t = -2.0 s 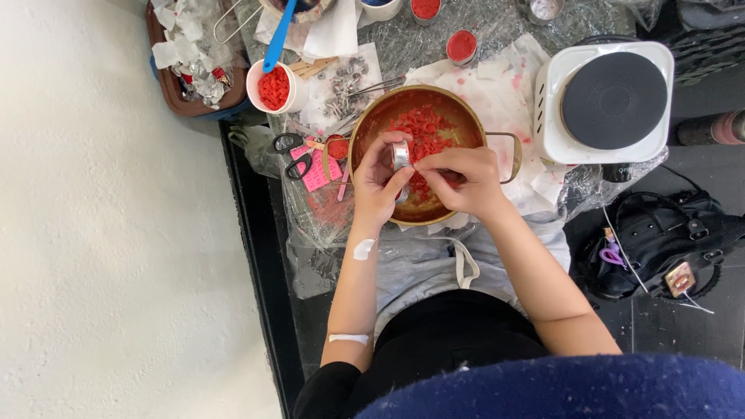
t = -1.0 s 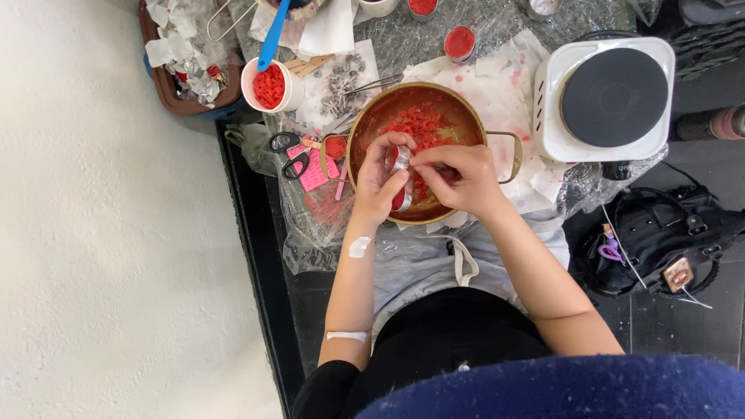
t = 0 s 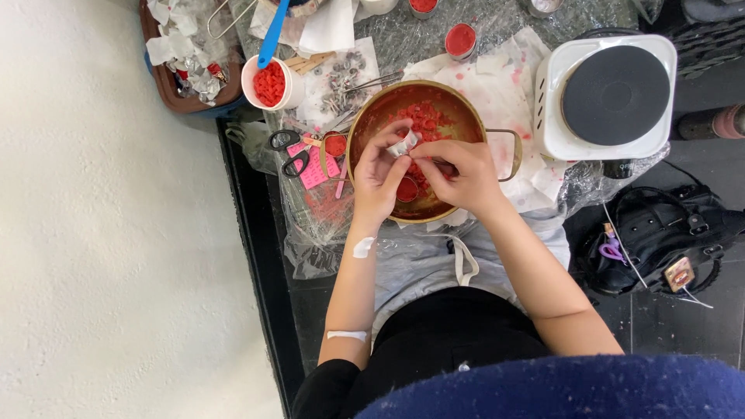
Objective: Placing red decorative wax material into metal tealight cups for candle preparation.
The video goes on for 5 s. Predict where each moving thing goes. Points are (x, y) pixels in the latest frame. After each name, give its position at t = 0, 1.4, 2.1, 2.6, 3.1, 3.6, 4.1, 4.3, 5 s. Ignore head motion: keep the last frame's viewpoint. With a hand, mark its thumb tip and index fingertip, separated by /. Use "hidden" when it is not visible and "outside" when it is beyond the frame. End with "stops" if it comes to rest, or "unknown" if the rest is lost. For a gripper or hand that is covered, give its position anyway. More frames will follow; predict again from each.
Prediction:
metal tealight cup with wax residue: (403, 144) (397, 160) (396, 164) (397, 170) (398, 174) (399, 174) (394, 170) (391, 173) (391, 177)
thin metal pick: (412, 157) (413, 169) (414, 171) (414, 175) stops
left hand: (407, 158)/(401, 142) (406, 169)/(405, 151) (405, 175)/(403, 154) (407, 180)/(404, 161) (410, 182)/(406, 165) (410, 184)/(409, 166) (404, 180)/(400, 164) (404, 182)/(397, 169) (403, 187)/(399, 170)
right hand: (421, 159)/(419, 153) (425, 170)/(423, 165) (426, 172)/(425, 167) stops

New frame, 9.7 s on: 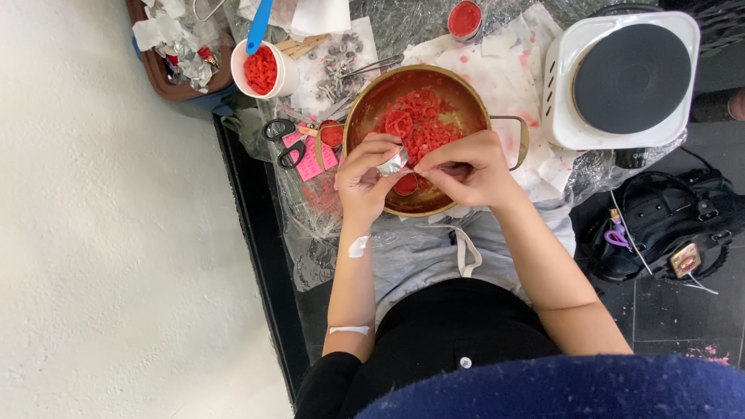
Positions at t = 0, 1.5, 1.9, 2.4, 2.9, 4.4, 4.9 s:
metal tealight cup with wax residue: (392, 161) (397, 156) (394, 149) (384, 139) (386, 145) (387, 128) (379, 141)
thin metal pick: (413, 171) (410, 171) (409, 161) (419, 131) (421, 134) (430, 120) (426, 124)
left hand: (409, 171)/(398, 153) (404, 175)/(395, 157) (395, 167)/(388, 152) (383, 155)/(376, 141) (383, 157)/(384, 143) (375, 136)/(383, 105) (355, 139)/(381, 114)
right hand: (431, 168)/(426, 165) (429, 168)/(425, 166) (427, 163)/(422, 159) (430, 140)/(420, 123) (414, 146)/(413, 136) (429, 128)/(428, 122) (418, 143)/(428, 133)

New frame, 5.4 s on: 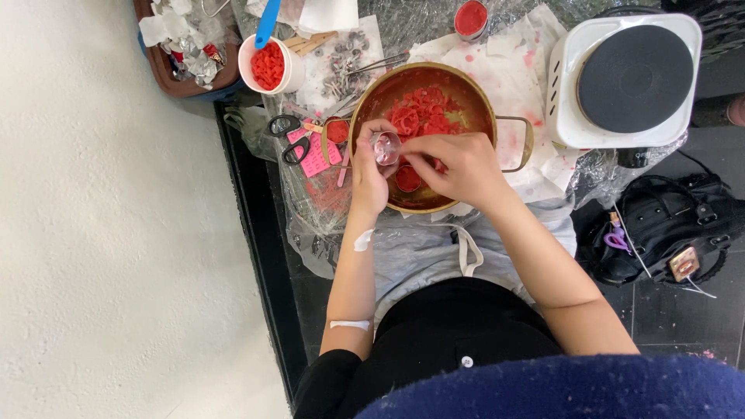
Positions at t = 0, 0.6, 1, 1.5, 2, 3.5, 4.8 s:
thin metal pick: (402, 150) (407, 148) (407, 144) (403, 143) (407, 141) (401, 145) (404, 134)
left hand: (361, 136)/(389, 132) (369, 140)/(404, 141) (373, 131)/(410, 139) (375, 127)/(413, 141) (374, 131)/(407, 142) (373, 131)/(399, 153) (374, 142)/(394, 128)
right hand: (410, 157)/(404, 151) (413, 150)/(419, 148) (414, 150)/(419, 147) (414, 152)/(414, 146) (420, 148)/(415, 145) (423, 155)/(407, 145) (419, 139)/(412, 132)

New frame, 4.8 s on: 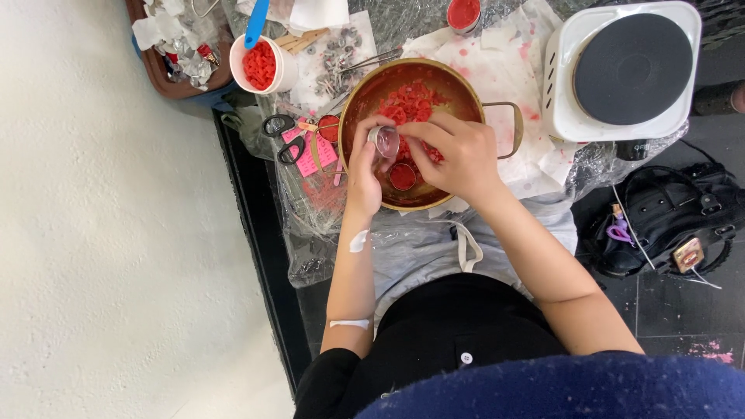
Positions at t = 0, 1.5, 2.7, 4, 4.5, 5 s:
metal tealight cup with wax residue: (384, 142) (384, 149) (381, 158) (378, 138) (368, 148) (378, 152)
thin metal pick: (397, 132) (400, 142) (393, 147) (400, 113) (384, 148) (391, 145)
left hand: (368, 140)/(388, 125) (361, 131)/(394, 146) (370, 130)/(389, 157) (397, 154)/(363, 126) (388, 151)/(356, 139) (394, 151)/(374, 140)
right hand: (412, 135)/(404, 129) (407, 143)/(410, 141) (414, 152)/(401, 144) (425, 126)/(407, 107) (405, 155)/(396, 151) (405, 151)/(400, 145)

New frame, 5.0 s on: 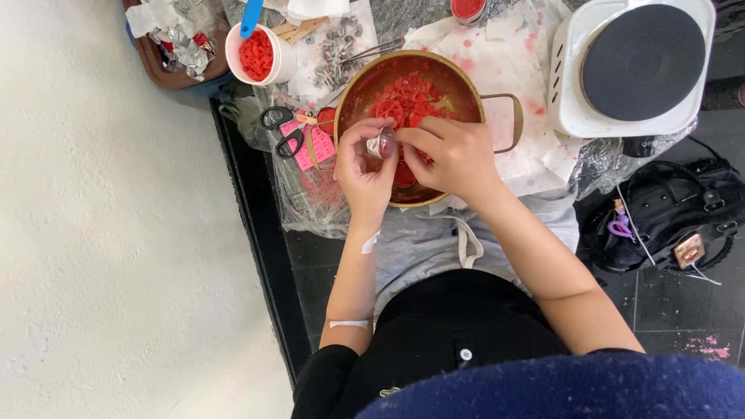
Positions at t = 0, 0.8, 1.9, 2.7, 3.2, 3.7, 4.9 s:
metal tealight cup with wax residue: (381, 144) (382, 144) (399, 132) (471, 70) (523, 26) stops
metal tealight cup with red wax: (403, 175) (403, 175) (403, 175) (417, 158) (415, 138) (401, 118) (380, 132)
thin metal pick: (393, 137) (398, 133) (423, 123) (512, 75) (437, 104) (420, 118) (401, 132)
left hand: (397, 143)/(377, 131) (398, 141)/(380, 129) (413, 142)/(394, 110) (429, 171)/(410, 138) (416, 155)/(406, 115) (388, 120)/(402, 93) (370, 122)/(378, 108)
right hand: (408, 144)/(403, 138) (412, 138)/(406, 133) (418, 125)/(432, 116) (531, 3)/outside (443, 99)/(433, 92) (436, 119)/(432, 109) (419, 140)/(413, 131)

